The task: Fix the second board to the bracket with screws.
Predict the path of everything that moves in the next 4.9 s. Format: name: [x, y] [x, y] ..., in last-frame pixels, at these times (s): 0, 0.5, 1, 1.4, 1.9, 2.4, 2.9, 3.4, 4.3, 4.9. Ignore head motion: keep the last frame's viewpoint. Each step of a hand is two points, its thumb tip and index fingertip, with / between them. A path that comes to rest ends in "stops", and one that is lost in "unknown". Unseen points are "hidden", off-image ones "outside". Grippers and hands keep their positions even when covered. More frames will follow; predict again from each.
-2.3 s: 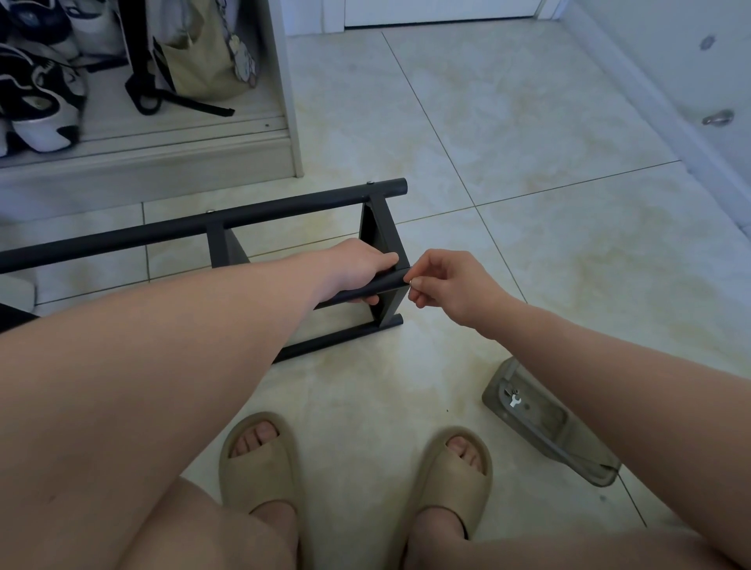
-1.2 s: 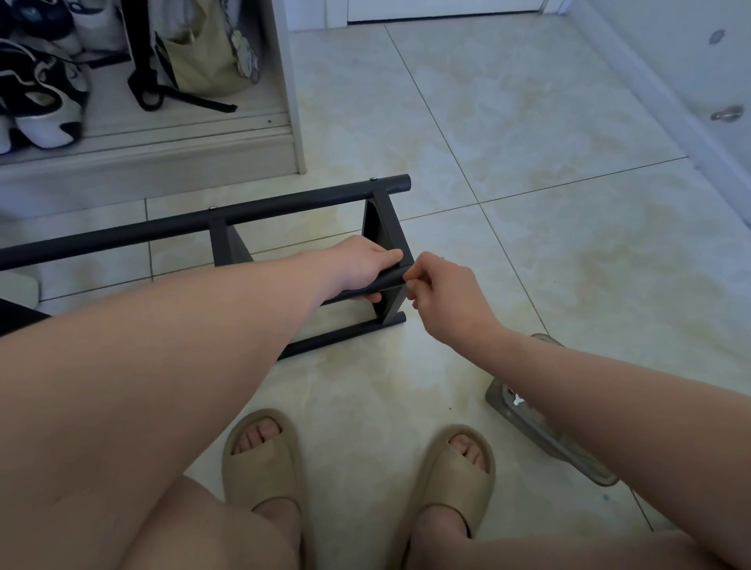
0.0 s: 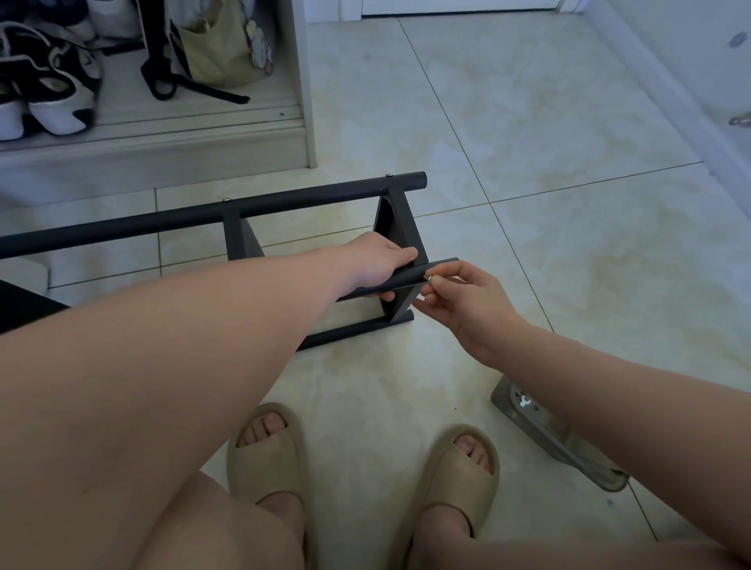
small metal nut: hidden hidden hidden hidden hidden hidden hidden [573, 392] [530, 387] [595, 370]
left hand: [413, 247]/[407, 271] [413, 247]/[405, 269] [412, 249]/[402, 270] [414, 248]/[404, 269] [413, 249]/[411, 269] [414, 247]/[409, 262] [453, 272]/[434, 236] [569, 382]/[574, 327] [522, 369]/[508, 384] [523, 355]/[506, 371]
right hand: [433, 285]/[427, 283] [439, 285]/[429, 284] [440, 281]/[424, 283] [438, 279]/[430, 282] [437, 279]/[433, 283] [430, 273]/[445, 273] [506, 323]/[511, 278] [630, 404]/[646, 364] [528, 402]/[524, 391] [588, 373]/[582, 367]

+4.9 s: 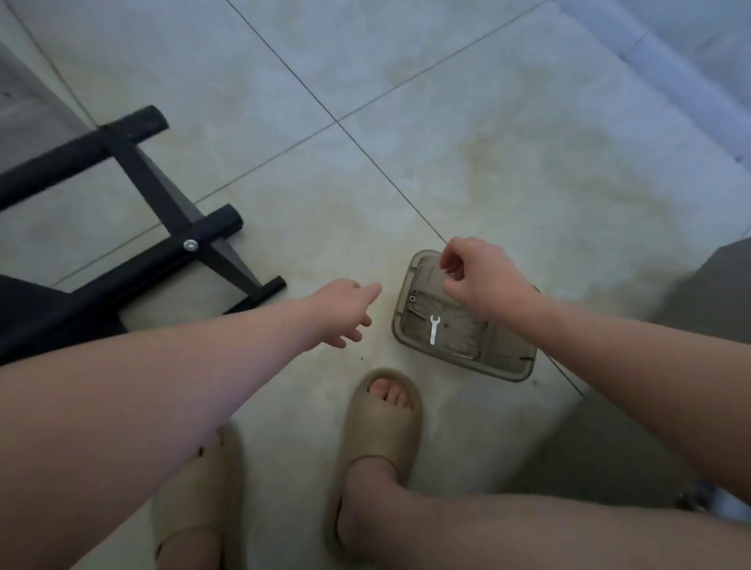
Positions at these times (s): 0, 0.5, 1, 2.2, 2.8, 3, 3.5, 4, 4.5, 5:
black metal shelf rack: [59, 288] [59, 288] [45, 287] [67, 332] [70, 337] [73, 334] [79, 342] stops
silver screw: [190, 244] hidden hidden [207, 377] [196, 373] stops
small metal nut: [446, 271] [121, 256] hidden hidden hidden hidden hidden hidden hidden hidden
left hand: [376, 283]/[371, 306] [143, 187]/[240, 266] [32, 307]/[64, 269] [161, 354]/[181, 360] [174, 323]/[181, 332] [189, 324]/[195, 320] [202, 339]/[210, 337] [206, 349]/[209, 353] [207, 351]/[227, 354] [212, 348]/[237, 357]
right hand: [452, 275]/[445, 270] [191, 244]/[136, 213] [152, 248]/[148, 226] [197, 397]/[192, 263] [181, 392]/[137, 246] [179, 387]/[143, 246] [180, 389]/[150, 256] stops

